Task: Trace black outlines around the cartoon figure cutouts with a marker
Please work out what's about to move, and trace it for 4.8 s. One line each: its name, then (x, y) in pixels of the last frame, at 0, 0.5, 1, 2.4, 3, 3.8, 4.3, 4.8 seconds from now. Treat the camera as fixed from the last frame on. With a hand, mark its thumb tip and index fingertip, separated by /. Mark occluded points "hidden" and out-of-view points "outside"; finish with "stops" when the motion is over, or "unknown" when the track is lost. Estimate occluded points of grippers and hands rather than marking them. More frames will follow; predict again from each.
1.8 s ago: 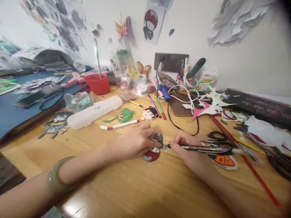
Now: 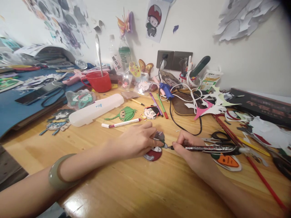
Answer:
red-helmeted cartoon figure cutout: (156, 147) (156, 147) (157, 146) (157, 140) (158, 147) (161, 148) stops
black marker pen: (205, 148) (205, 151) (206, 148) (218, 148) (211, 150) (212, 150) (211, 145) (217, 152)
left hand: (157, 145)/(163, 145) (156, 145)/(163, 145) (155, 147)/(163, 146) (151, 150)/(155, 131) (148, 143)/(161, 131) (162, 186)/(170, 175) (163, 188)/(167, 169) (157, 160)/(164, 156)
right hand: (174, 143)/(183, 149) (173, 144)/(182, 150) (174, 142)/(183, 148) (183, 135)/(192, 146) (176, 138)/(184, 144) (176, 140)/(185, 144) (177, 136)/(187, 149) (180, 133)/(182, 143)

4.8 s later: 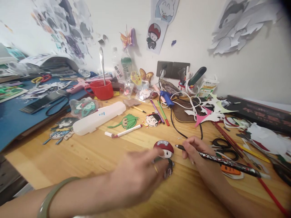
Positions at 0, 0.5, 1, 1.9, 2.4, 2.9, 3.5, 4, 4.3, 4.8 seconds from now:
red-helmeted cartoon figure cutout: (165, 157) (165, 157) (169, 151) (185, 151) (186, 171) (186, 171) (186, 171) (174, 154) (172, 151) (172, 152)
black marker pen: (218, 160) (207, 169) (215, 168) (234, 183) (235, 169) (239, 168) (228, 166) (229, 159) (230, 153) (226, 159)
left hand: (161, 170)/(167, 165) (151, 142)/(153, 146) (161, 143)/(165, 136) (162, 134)/(167, 125) (156, 128)/(156, 126) (152, 141)/(154, 142) (150, 133)/(152, 134) (166, 136)/(167, 132) (169, 133)/(168, 132) (168, 142)/(169, 138)
right hand: (183, 141)/(184, 151) (179, 146)/(176, 145) (186, 144)/(185, 136) (204, 149)/(204, 139) (208, 144)/(206, 137) (208, 141)/(206, 137) (196, 143)/(191, 141) (190, 142)/(190, 144) (195, 138)/(194, 144) (190, 146)/(198, 152)

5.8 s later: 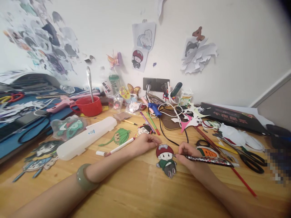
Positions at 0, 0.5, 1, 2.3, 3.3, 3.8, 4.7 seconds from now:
left hand: (158, 144)/(161, 145) (157, 144)/(161, 144) (157, 144)/(160, 143) (172, 208)/(176, 195) (173, 203)/(176, 192) stops
right hand: (177, 154)/(181, 156) (176, 151)/(180, 154) (178, 144)/(176, 143) (179, 154)/(187, 159) stops

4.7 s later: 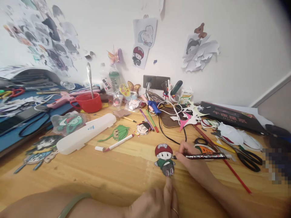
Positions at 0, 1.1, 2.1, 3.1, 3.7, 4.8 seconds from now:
red-helmeted cartoon figure cutout: (165, 160) (165, 160) (165, 160) (166, 159) (166, 160) (209, 124)
black marker pen: (202, 157) (202, 158) (200, 161) (202, 154) (189, 163) (241, 140)
right hand: (177, 152)/(184, 156) (176, 153)/(182, 158) (171, 157)/(177, 160) (178, 154)/(186, 159) (172, 146)/(170, 143) (228, 119)/(236, 114)

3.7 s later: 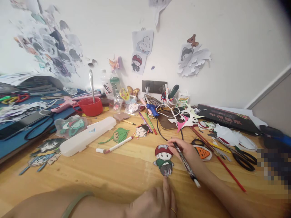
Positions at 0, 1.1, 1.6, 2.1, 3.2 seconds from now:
red-helmeted cartoon figure cutout: (164, 160) (203, 125) (212, 125) (211, 126) (159, 126)
black marker pen: (186, 162) (232, 139) (235, 138) (234, 139) (214, 158)
right hand: (170, 147)/(168, 144) (219, 120)/(226, 115) (229, 121)/(235, 117) (227, 122)/(233, 118) (196, 136)/(194, 133)

